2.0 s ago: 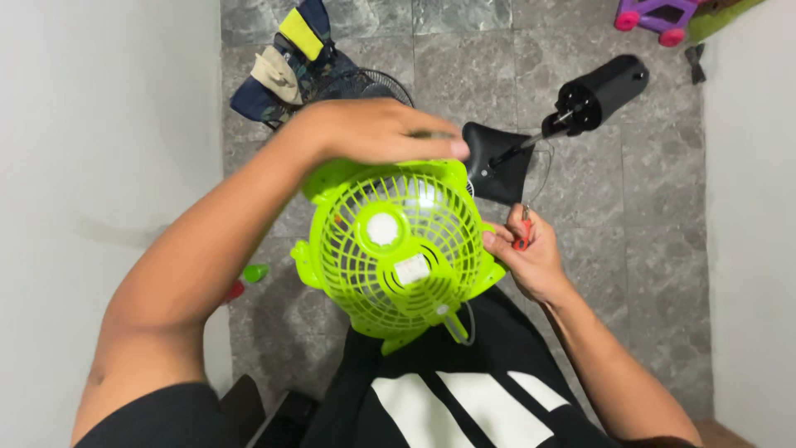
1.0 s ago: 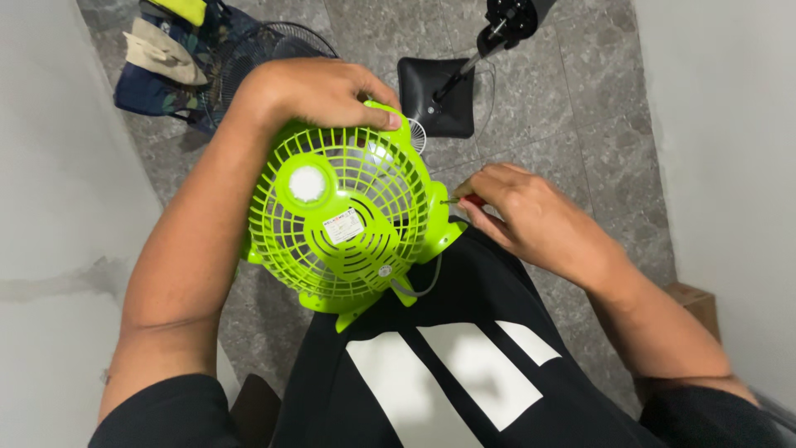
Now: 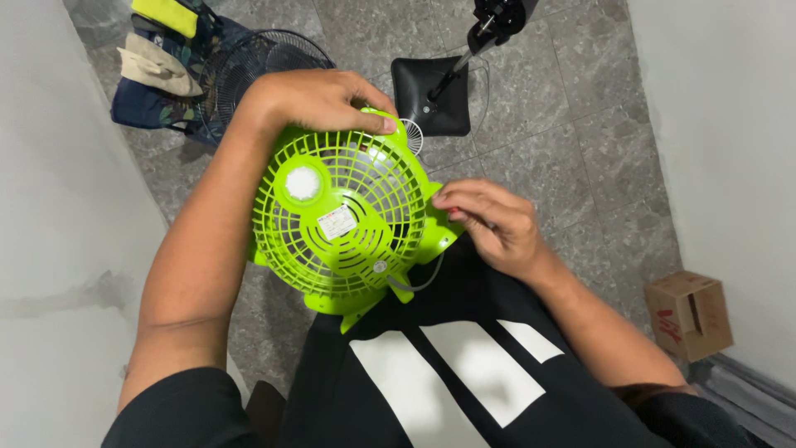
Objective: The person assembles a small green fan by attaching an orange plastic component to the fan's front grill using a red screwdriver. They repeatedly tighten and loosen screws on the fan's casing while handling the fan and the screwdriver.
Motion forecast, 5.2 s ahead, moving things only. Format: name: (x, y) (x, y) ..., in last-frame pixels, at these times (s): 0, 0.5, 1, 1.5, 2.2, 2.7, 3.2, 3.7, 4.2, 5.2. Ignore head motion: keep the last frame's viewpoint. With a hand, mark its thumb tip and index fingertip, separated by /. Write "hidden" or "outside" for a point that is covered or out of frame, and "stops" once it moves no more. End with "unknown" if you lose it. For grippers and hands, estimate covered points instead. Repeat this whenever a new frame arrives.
short red-handled screwdriver: (454, 213) (454, 215) (443, 206) (452, 198) (440, 202) hidden hidden hidden (461, 185) hidden
right hand: (455, 210)/(440, 200) (445, 211)/(439, 202) (443, 227)/(454, 190) (469, 210)/(452, 178) (449, 202)/(469, 188) (446, 215)/(471, 199) (442, 212)/(462, 191) (434, 215)/(433, 191) (444, 190)/(445, 182) (449, 212)/(432, 174)

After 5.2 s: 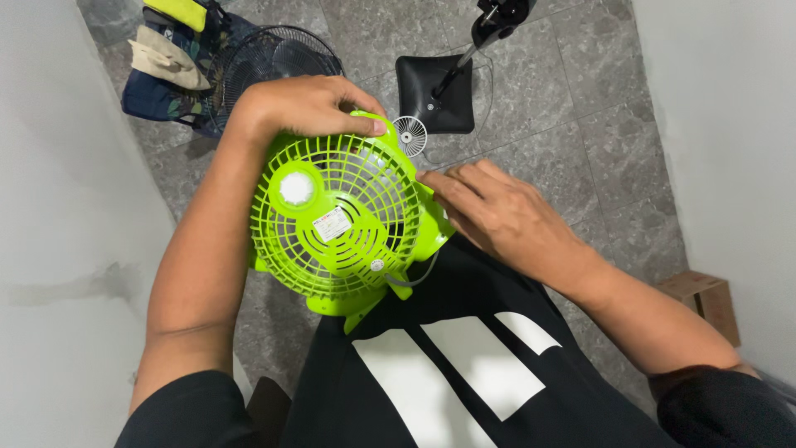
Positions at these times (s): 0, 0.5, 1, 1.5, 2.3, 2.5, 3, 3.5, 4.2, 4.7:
right hand: (448, 216)/(431, 178) (438, 212)/(429, 182) (443, 211)/(447, 188) (434, 224)/(447, 193) (450, 214)/(439, 203) (437, 212)/(455, 187) (446, 207)/(469, 194) (445, 211)/(467, 201) (441, 209)/(452, 189) (447, 205)/(448, 198)

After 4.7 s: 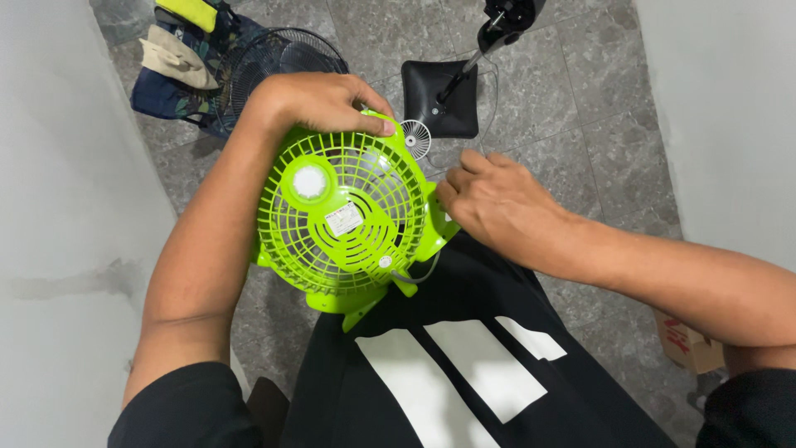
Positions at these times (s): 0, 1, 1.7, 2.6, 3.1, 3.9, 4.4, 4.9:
small green plastic fan: (345, 217) (328, 213) (329, 215) (331, 211) (331, 214) (340, 172) (381, 164) (388, 196)
short red-handled screwdriver: hidden (484, 210) hidden (437, 225) (441, 222) hidden hidden hidden
left hand: (390, 135)/(388, 129) (356, 127)/(361, 122) (360, 128)/(363, 123) (359, 126)/(364, 121) (360, 131)/(366, 126) (344, 81)/(350, 90) (325, 117)/(330, 117) (342, 133)/(334, 151)
right hand: (455, 203)/(455, 196) (473, 220)/(471, 198) (447, 241)/(441, 219) (448, 248)/(436, 230) (448, 226)/(447, 214) (425, 145)/(430, 123) (427, 92)/(424, 85) (423, 100)/(409, 104)

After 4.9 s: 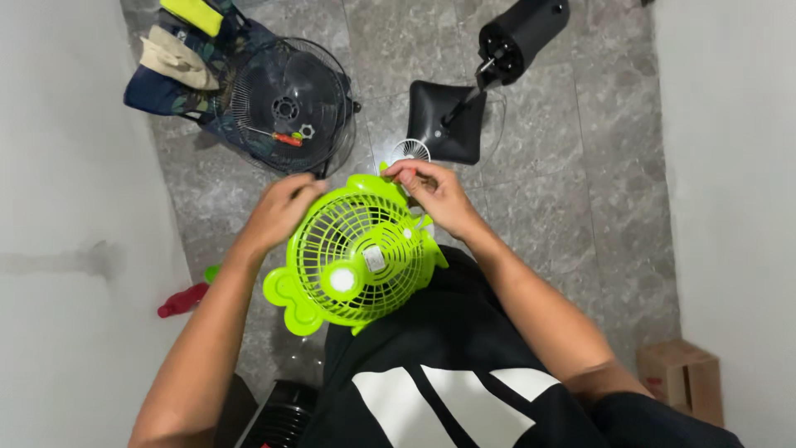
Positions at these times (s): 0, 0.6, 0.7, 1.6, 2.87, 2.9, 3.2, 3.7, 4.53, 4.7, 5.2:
small green plastic fan: (358, 254) (359, 257) (356, 255) (343, 244) (344, 244) (342, 244) (344, 245) (343, 241) (335, 248) (333, 250) (340, 243)
short red-handled screwdriver: hidden (406, 193) (405, 192) hidden hidden hidden hidden hidden hidden (393, 169) (438, 223)
left hand: (323, 185)/(315, 198) (388, 193)/(398, 189) (385, 195)/(393, 189) (364, 182)/(374, 173) (363, 181)/(372, 173) (362, 182)/(372, 174) (361, 180)/(375, 169) (361, 178)/(372, 165) (354, 185)/(364, 167) (352, 186)/(363, 167) (345, 170)/(353, 168)
right hand: (401, 171)/(389, 170) (403, 201)/(402, 186) (405, 203)/(412, 191) (387, 192)/(370, 180) (395, 178)/(384, 162) (394, 180)/(382, 165) (385, 177)/(387, 169) (389, 184)/(374, 162) (386, 177)/(380, 168) (389, 174)/(391, 166) (445, 217)/(440, 222)

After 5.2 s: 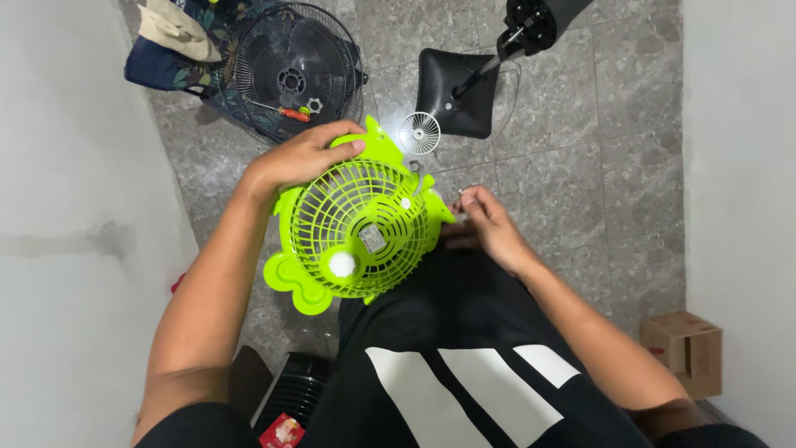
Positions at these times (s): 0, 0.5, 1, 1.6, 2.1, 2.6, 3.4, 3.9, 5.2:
small green plastic fan: (358, 225) (414, 197) (424, 198) (413, 202) (416, 203) (417, 205) (410, 213) (405, 210) (411, 209)
short red-handled screwdriver: (460, 203) (486, 112) (494, 58) (377, 124) (405, 111) (404, 103) (404, 120) (400, 125) (408, 130)
left hand: (364, 147)/(370, 145) (358, 137)/(369, 135) (359, 149)/(367, 126) (366, 150)/(364, 120) (373, 153)/(378, 126) (375, 149)/(380, 131) (365, 135)/(371, 138) (358, 138)/(365, 144) (361, 133)/(368, 138)
right hand: (468, 197)/(461, 202) (473, 104)/(477, 101) (470, 51)/(468, 45) (365, 131)/(366, 121) (396, 133)/(402, 117) (389, 116)/(387, 110) (379, 139)/(380, 138) (394, 128)/(387, 127) (397, 132)/(386, 128)

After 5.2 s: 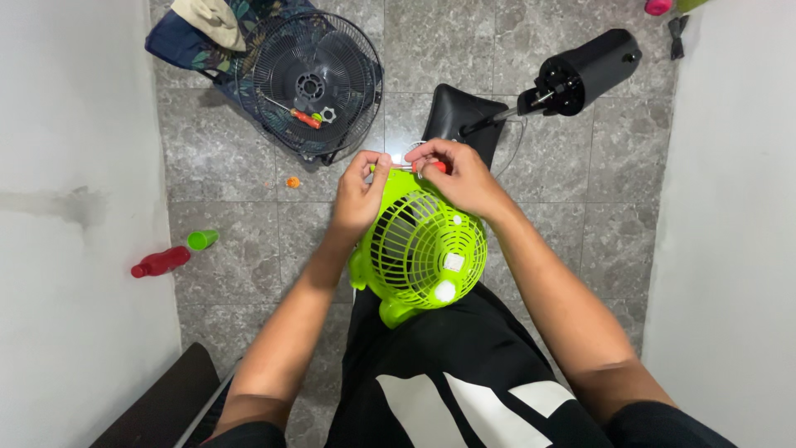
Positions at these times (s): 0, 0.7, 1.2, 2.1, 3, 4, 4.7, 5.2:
short red-handled screwdriver: (434, 167) hidden hidden (419, 167) (445, 148) (453, 181) hidden hidden
left hand: (385, 158)/(390, 164) (393, 154)/(392, 164) (400, 159)/(395, 161) (397, 157)/(403, 164) (389, 167)/(375, 175) (430, 170)/(438, 164) (428, 169)/(436, 174) (431, 169)/(440, 177)
right hand: (423, 167)/(412, 159) (408, 182)/(406, 168) (418, 186)/(408, 168) (417, 181)/(417, 171) (450, 149)/(440, 147) (448, 180)/(455, 176) (456, 182)/(454, 171) (446, 182)/(467, 180)

